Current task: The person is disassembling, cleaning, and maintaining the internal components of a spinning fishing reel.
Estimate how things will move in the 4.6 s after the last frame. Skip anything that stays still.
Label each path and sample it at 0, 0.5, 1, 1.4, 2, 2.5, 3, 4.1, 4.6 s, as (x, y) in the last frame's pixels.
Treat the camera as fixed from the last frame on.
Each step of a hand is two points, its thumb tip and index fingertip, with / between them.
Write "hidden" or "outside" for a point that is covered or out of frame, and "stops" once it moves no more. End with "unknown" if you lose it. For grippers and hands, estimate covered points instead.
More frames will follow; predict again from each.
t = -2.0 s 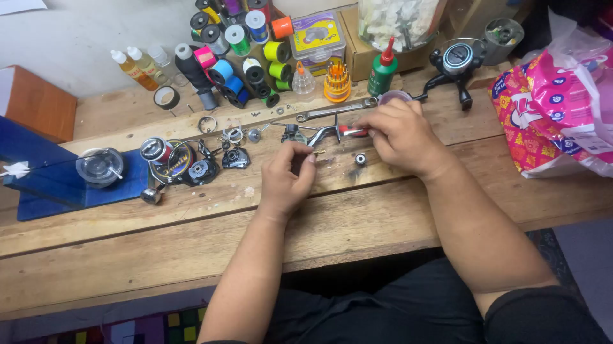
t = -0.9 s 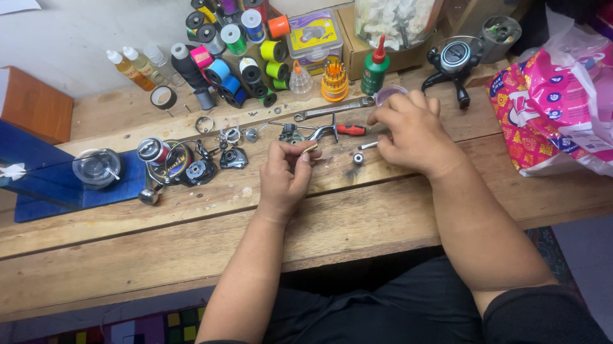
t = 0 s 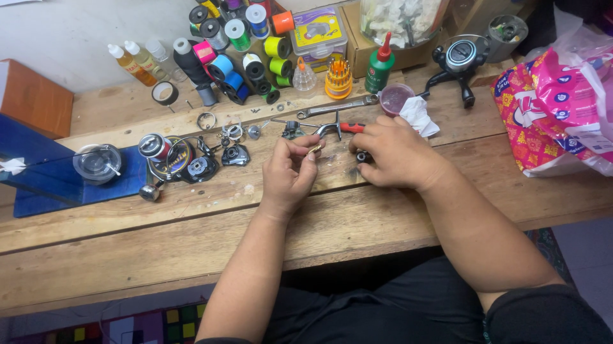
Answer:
brass pinion gear shaft: (314, 148) (317, 150) (318, 151) (315, 153) (316, 149) (335, 157) stops
black clutch ring: (361, 157) (362, 156) (362, 155) (369, 152) (363, 158) (355, 152) (351, 155) (347, 155) (345, 158)
silver ball bearing: hidden hidden hidden (362, 157) (355, 156) (348, 155) (344, 158) (341, 157) (340, 159)
left hand: (312, 152)/(306, 154) (315, 153)/(309, 154) (312, 151)/(308, 149) (309, 149)/(309, 140) (315, 152)/(315, 142) (333, 162)/(331, 140) (335, 166)/(335, 144) (334, 164)/(330, 155) (334, 163)/(331, 155)
right hand: (360, 169)/(356, 148) (360, 167)/(359, 151) (360, 165)/(361, 154) (368, 161)/(367, 149) (361, 167)/(363, 156) (348, 161)/(349, 151) (343, 165)/(345, 155) (345, 163)/(343, 153) (339, 165)/(338, 154)

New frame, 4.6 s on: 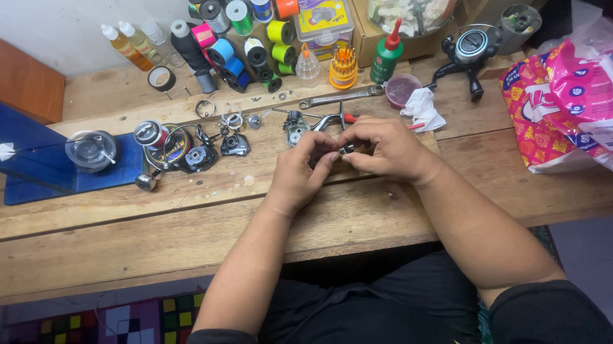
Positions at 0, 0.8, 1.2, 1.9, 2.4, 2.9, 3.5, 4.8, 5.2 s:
brass pinion gear shaft: (338, 151) (338, 149) (337, 148) (333, 149) hidden hidden (332, 146) (291, 127) (290, 124)
black clutch ring: (348, 148) (346, 148) (345, 146) (340, 148) (335, 148) (336, 147) (333, 147) (298, 122) (297, 120)
small metal sleeve: hidden hidden hidden hidden hidden hidden hidden (279, 217) (292, 197)
left hand: (336, 154)/(333, 146) (333, 151)/(332, 143) (332, 150)/(333, 139) (328, 156)/(332, 135) (320, 155)/(327, 128) (316, 156)/(325, 126) (329, 151)/(325, 127) (291, 130)/(287, 124) (289, 127)/(283, 121)
right hand: (341, 155)/(340, 145) (343, 154)/(336, 142) (341, 154)/(335, 142) (336, 155)/(331, 142) (328, 152)/(322, 138) (329, 154)/(324, 140) (329, 151)/(322, 140) (306, 180)/(308, 176) (285, 221)/(289, 214)

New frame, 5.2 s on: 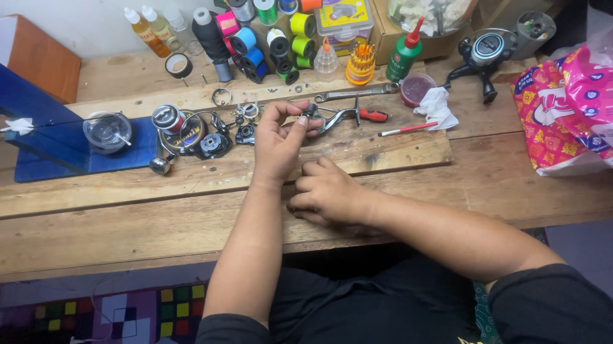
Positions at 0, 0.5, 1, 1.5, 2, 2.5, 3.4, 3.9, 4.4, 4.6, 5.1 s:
brass pinion gear shaft: (304, 116) (313, 124) (335, 136) (333, 139) (333, 139) (334, 138) (330, 131) (333, 136) (344, 140) stops
black clutch ring: (311, 112) (320, 122) (334, 135) (336, 137) (341, 136) (344, 135) (363, 136) (354, 152) stops
silver ball bearing: hidden hidden hidden hidden (334, 139) (334, 138) (330, 132) (333, 137) (347, 140) stops
small metal sleeve: (304, 187) (323, 162) (342, 135) hidden hidden hidden hidden hidden hidden hidden hidden
left hand: (302, 119)/(297, 113) (313, 127)/(308, 119) (336, 141)/(334, 127) (338, 143)/(335, 129) (335, 147)/(337, 127) (332, 143)/(335, 133) (328, 137)/(329, 126) (336, 141)/(335, 131) (344, 145)/(345, 134) (342, 146)/(345, 137) (339, 146)/(343, 138)
right hand: (294, 212)/(298, 205) (333, 151)/(329, 146) (346, 134)/(342, 127) (342, 135)/(340, 132) (345, 130)/(344, 133) (347, 131)/(344, 123) (364, 148)/(357, 132) (360, 145)/(356, 131) (347, 137)/(348, 133) stops

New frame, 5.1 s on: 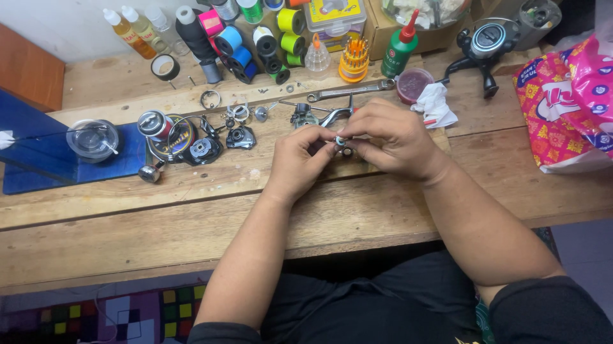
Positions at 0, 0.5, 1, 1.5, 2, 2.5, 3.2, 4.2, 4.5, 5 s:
left hand: (333, 144)/(337, 137) (335, 144)/(337, 137) (336, 146)/(338, 140) (334, 145)/(339, 139) (335, 145)/(339, 139) (336, 144)/(339, 139) (336, 145)/(340, 138) (340, 144)/(341, 142) (336, 143)/(341, 124) (332, 143)/(336, 128)

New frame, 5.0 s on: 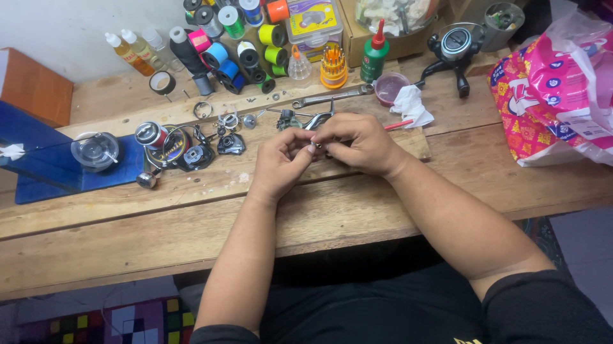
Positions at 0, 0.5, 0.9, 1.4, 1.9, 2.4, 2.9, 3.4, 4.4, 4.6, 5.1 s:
silver ball bearing: (314, 144) (318, 143) (316, 135) (321, 135) (321, 138) (323, 141) (325, 142) (323, 143) (334, 148) stops
left hand: (313, 147)/(316, 132) (319, 150)/(317, 138) (316, 141)/(311, 132) (314, 141)/(312, 133) (310, 143)/(311, 135) (315, 147)/(315, 142) stops
right hand: (321, 141)/(314, 144) (324, 143)/(317, 138) (328, 140)/(322, 132) (328, 138)/(323, 130) (328, 141)/(325, 134) (330, 144)/(328, 138) (323, 150)/(318, 133) (325, 149)/(319, 135) (335, 152)/(326, 140) (335, 153)/(328, 143) (336, 153)/(326, 133)

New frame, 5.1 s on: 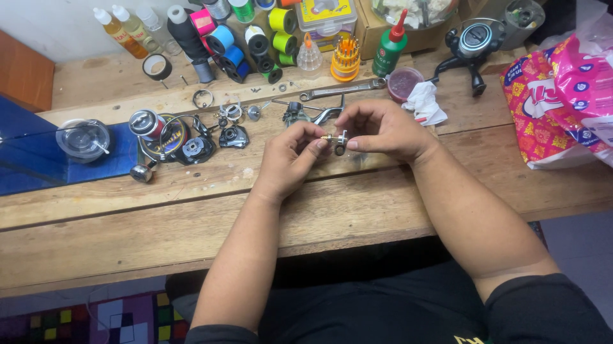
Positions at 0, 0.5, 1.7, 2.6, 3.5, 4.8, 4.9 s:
silver ball bearing: (344, 140) (341, 132) (335, 135) (332, 132) stops
right hand: (345, 146)/(336, 124) (341, 136)/(342, 127) (337, 134)/(339, 133) stops

